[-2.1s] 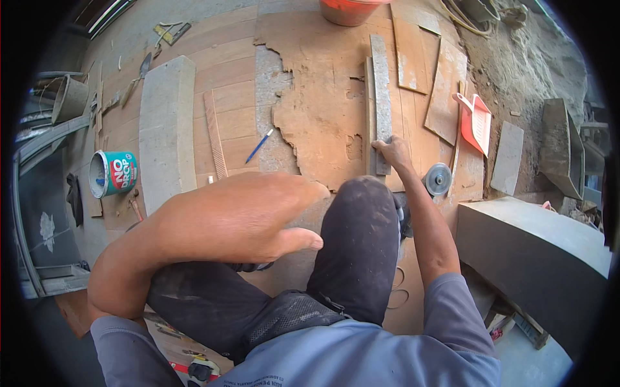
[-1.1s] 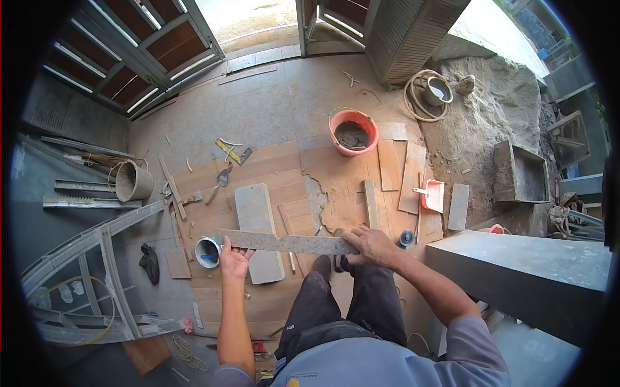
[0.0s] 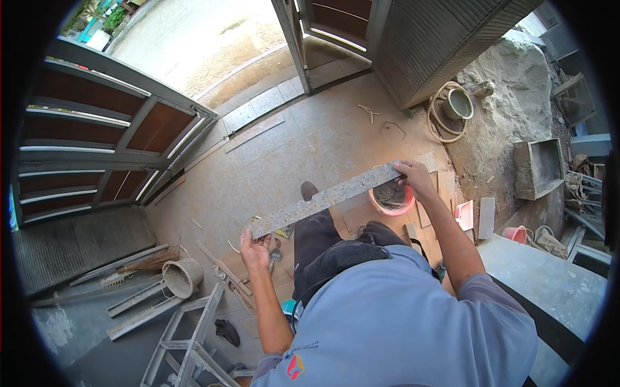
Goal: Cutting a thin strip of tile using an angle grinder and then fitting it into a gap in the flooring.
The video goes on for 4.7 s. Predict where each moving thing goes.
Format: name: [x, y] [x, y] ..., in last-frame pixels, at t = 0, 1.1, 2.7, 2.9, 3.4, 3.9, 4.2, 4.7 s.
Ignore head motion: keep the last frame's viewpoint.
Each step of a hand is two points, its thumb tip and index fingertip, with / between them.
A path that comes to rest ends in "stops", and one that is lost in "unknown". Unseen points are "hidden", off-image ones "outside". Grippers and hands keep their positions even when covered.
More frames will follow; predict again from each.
long narrow speckled gray tile strip: [327, 198] [336, 101] [323, 95] stops
left hand: [246, 231]/[251, 225] [287, 119]/[286, 122] [292, 109]/[290, 112] [289, 111]/[288, 113] [289, 109]/[287, 111] [284, 113]/[282, 116] stops
right hand: [395, 163]/[391, 164] [378, 82]/[382, 84] [357, 79]/[362, 80] [355, 81]/[360, 82] stops

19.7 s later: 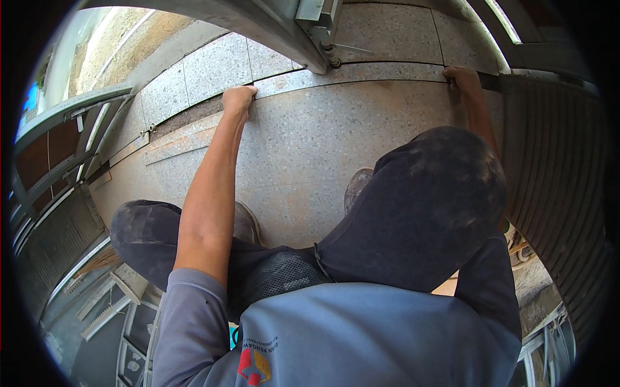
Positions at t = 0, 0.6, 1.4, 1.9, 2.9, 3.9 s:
long narrow speckled gray tile strip: [349, 72] [349, 72] [352, 72] [357, 72] [371, 73] [468, 84]
left hand: [254, 87]/[253, 90] [258, 87]/[253, 91] [249, 89]/[250, 91] [248, 90]/[249, 93] [247, 90]/[247, 99] [223, 96]/[218, 104]
right hand: [444, 70]/[444, 73] [445, 70]/[443, 70] [438, 69]/[440, 73] [436, 70]/[438, 74] [452, 81]/[449, 82] [389, 194]/[411, 164]

